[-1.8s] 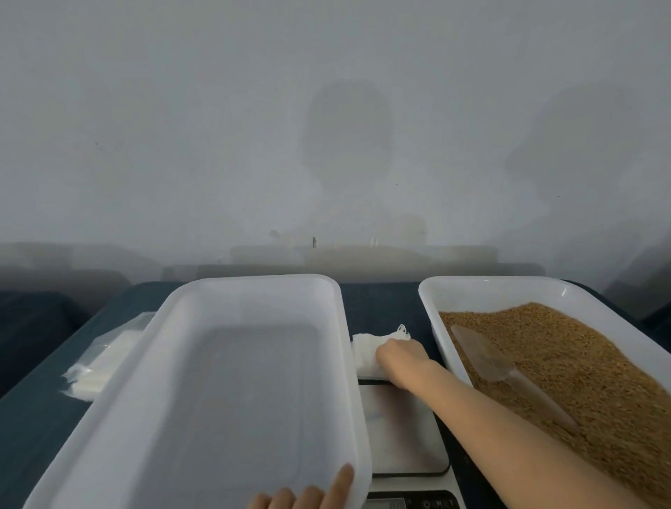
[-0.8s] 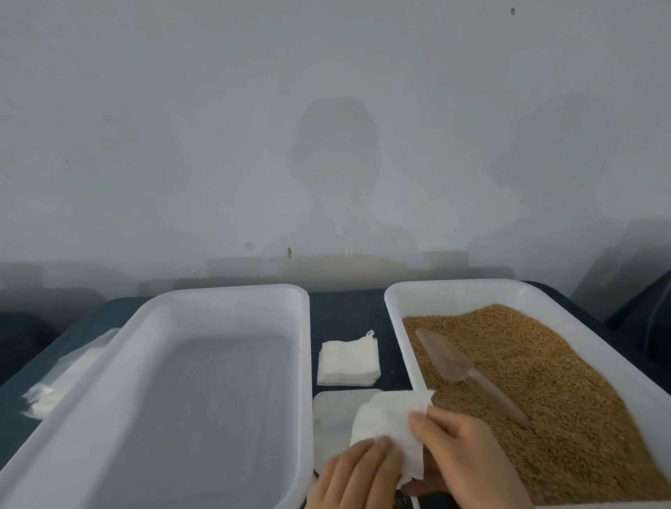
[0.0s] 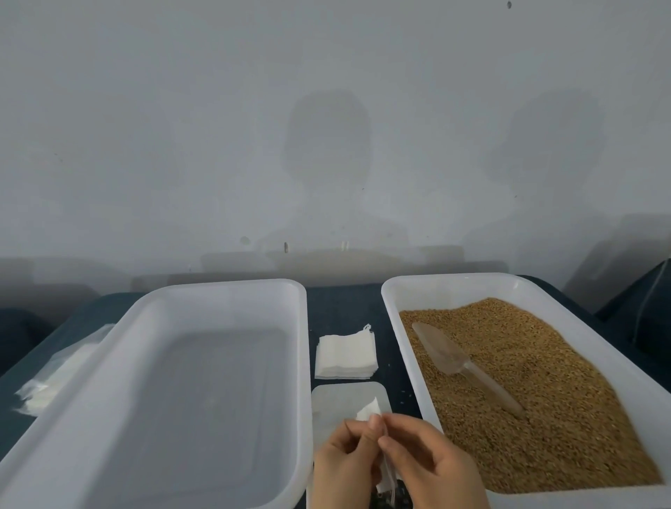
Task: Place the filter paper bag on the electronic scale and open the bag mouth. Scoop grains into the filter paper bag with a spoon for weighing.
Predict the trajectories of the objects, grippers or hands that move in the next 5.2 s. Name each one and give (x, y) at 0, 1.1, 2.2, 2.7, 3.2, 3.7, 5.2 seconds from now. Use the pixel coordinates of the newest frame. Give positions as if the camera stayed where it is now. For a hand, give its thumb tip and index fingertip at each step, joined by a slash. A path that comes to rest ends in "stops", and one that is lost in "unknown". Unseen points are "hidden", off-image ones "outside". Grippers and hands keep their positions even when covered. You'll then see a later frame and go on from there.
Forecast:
white filter paper bag: (377, 441) (350, 430) (383, 428) (367, 416) (362, 407) (364, 414) (361, 371)
clear plastic scoop: (458, 362) (458, 362) (458, 362) (458, 362) (474, 361) (480, 411) (492, 355)
left hand: (383, 418)/(384, 446) (367, 415)/(359, 426) (419, 463)/(384, 383) (392, 420)/(359, 367) (385, 411)/(363, 370) (387, 419)/(363, 371) (383, 384)/(360, 343)
right hand: (374, 444)/(374, 430) (362, 411)/(353, 394) (389, 411)/(381, 427) (467, 362)/(476, 368) (481, 380)/(494, 364) (474, 421)/(490, 414) (507, 372)/(498, 345)

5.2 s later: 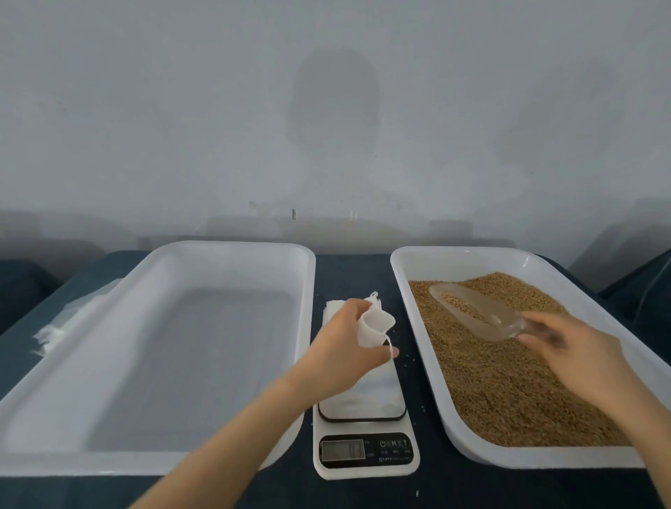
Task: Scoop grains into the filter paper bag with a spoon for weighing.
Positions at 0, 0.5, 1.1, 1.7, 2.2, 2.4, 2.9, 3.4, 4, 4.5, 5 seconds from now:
white filter paper bag: (372, 331) (362, 362) (358, 365) (359, 364) (368, 368) stops
clear plastic scoop: (501, 323) (452, 320) (437, 323) (433, 316) (421, 307) (411, 307) (475, 280) (499, 325) (488, 345) (477, 343) (472, 340)
left hand: (393, 344)/(372, 304) (392, 366)/(372, 325) (394, 362)/(376, 331) (400, 363)/(380, 333) (396, 363)/(378, 335) (391, 363)/(376, 332) (388, 361)/(374, 337) stops
right hand: (514, 339)/(507, 314) (470, 320)/(454, 292) (451, 312)/(433, 290) (442, 297)/(421, 280) (452, 294)/(424, 289) (464, 290)/(430, 286) (496, 293)/(500, 273) (503, 332)/(509, 323) (501, 353)/(488, 326) (480, 350)/(481, 347) (475, 354)/(494, 346)

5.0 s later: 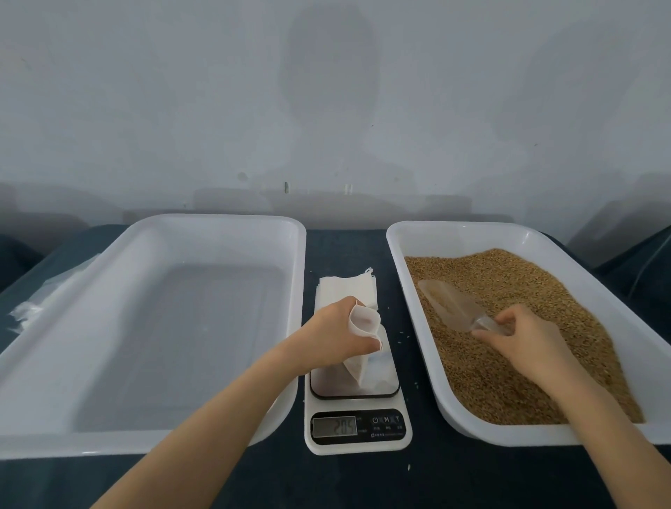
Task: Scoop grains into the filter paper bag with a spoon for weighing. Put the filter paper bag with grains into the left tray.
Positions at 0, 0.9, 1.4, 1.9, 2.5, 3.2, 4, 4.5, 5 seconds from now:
white filter paper bag: (361, 344) (359, 347) (358, 347) (359, 348) (357, 348) (358, 345) (362, 329) (355, 336) (356, 336)
clear plastic scoop: (469, 316) (435, 289) (426, 288) (418, 282) (439, 264) (454, 316) (467, 321) stops
left hand: (382, 337)/(369, 314) (385, 331)/(370, 307) (389, 331)/(371, 307) (388, 330)/(368, 305) (387, 329)/(367, 306) (387, 328)/(369, 305) (351, 322)/(341, 311) (347, 330)/(343, 320) (347, 326)/(341, 319)
right hand: (470, 330)/(491, 322) (463, 296)/(458, 268) (455, 287)/(447, 263) (447, 275)/(442, 252) (467, 263)/(472, 240) (448, 302)/(451, 292) (377, 308)/(366, 290) (371, 322)/(363, 298) (368, 326)/(362, 299)

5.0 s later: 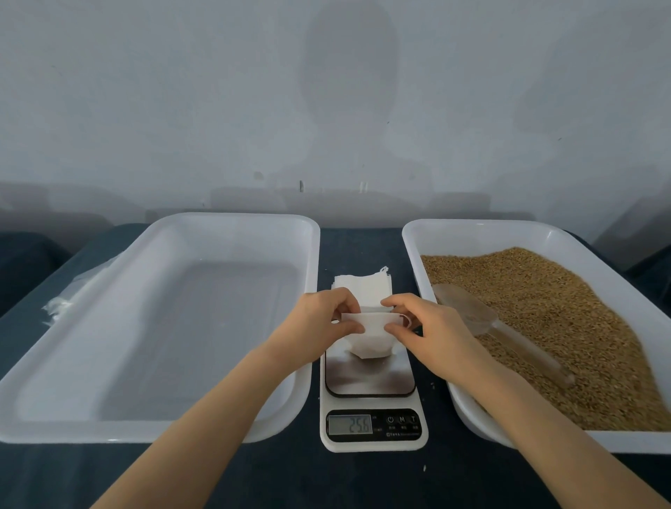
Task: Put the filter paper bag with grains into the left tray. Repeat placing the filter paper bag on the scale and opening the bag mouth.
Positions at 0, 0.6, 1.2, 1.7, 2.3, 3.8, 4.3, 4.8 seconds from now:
white filter paper bag: (372, 335) (371, 335) (382, 335) (154, 324) (94, 391) (89, 382) stops
white filter paper bag: hidden hidden hidden hidden (356, 296) (368, 289) (342, 253) (365, 294)
left hand: (362, 325)/(357, 317) (367, 328)/(359, 316) (385, 329)/(375, 320) (156, 316)/(134, 327) (75, 367)/(77, 378) (360, 295)/(364, 301) (337, 256)/(339, 248) (350, 290)/(363, 285)
right hand: (384, 326)/(378, 298) (390, 323)/(381, 307) (380, 333)/(377, 325) (385, 329)/(375, 320) (391, 328)/(377, 323) (391, 323)/(374, 321) (392, 322)/(375, 319) (385, 298)/(375, 307)

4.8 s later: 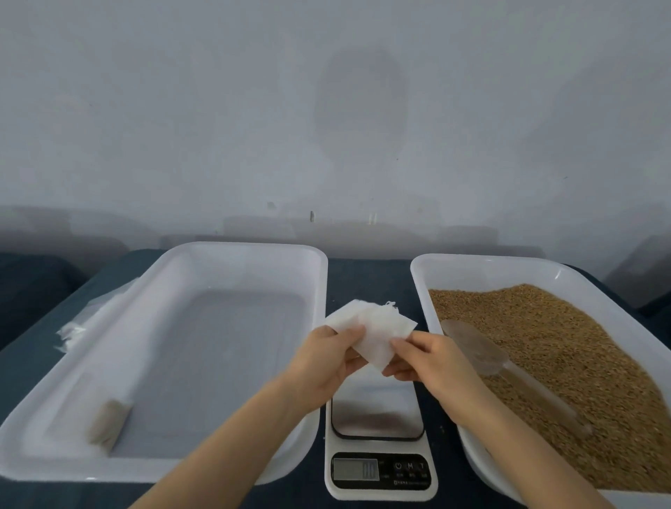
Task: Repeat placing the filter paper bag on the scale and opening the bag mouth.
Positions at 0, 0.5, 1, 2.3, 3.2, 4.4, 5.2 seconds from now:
white filter paper bag: (373, 332) (392, 341) (394, 338) (371, 345) (389, 341) (388, 376) (387, 375)
clear plastic scoop: (496, 361) (496, 361) (496, 361) (496, 361) (496, 361) (492, 358) (463, 336)
left hand: (359, 326)/(371, 321) (362, 321)/(376, 328) (370, 323)/(371, 333) (397, 346)/(386, 362) (383, 333)/(365, 294) (409, 388)/(398, 340) (407, 387)/(395, 340)
right hand: (393, 336)/(383, 345) (422, 337)/(443, 356) (425, 321)/(439, 308) (391, 356)/(382, 358) (411, 345)/(405, 345) (492, 362)/(512, 374) (449, 337)/(466, 341)

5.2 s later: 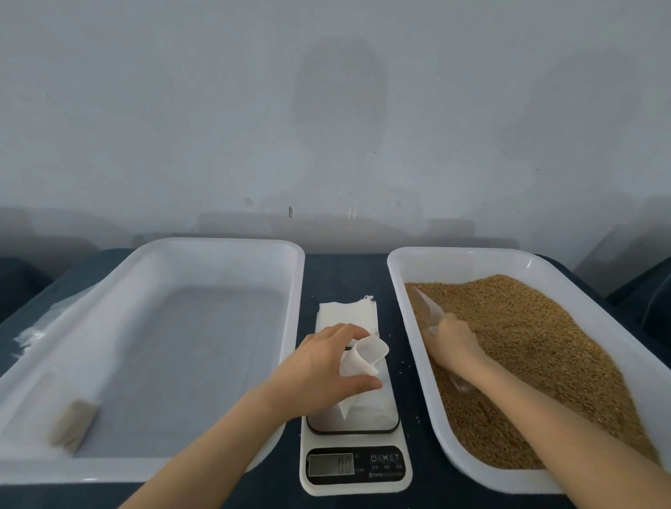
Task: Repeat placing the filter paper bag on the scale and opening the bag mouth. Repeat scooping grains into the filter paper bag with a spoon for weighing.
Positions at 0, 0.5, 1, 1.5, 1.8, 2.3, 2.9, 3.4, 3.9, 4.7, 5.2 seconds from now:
clear plastic scoop: (438, 327) (451, 337) (465, 336) (463, 318) (445, 336) (437, 337) (432, 334) (428, 318) (393, 307) (464, 302) (445, 325)
left hand: (381, 380)/(370, 334) (382, 378)/(370, 333) (380, 375)/(369, 326) (381, 373)/(370, 325) (381, 374)/(372, 326) (381, 378)/(370, 329) (390, 383)/(374, 347) (402, 372)/(379, 341) (377, 362)/(359, 343) (376, 360)/(359, 345) (375, 361)/(360, 349)
right hand: (425, 329)/(441, 332) (446, 330)/(454, 349) (462, 352)/(473, 355) (474, 342)/(466, 317) (460, 348)/(440, 324) (444, 333)/(432, 316) (439, 326)/(432, 315) (431, 297)/(429, 296) (430, 269)/(400, 282) (466, 316)/(481, 310) (449, 335)/(454, 328)

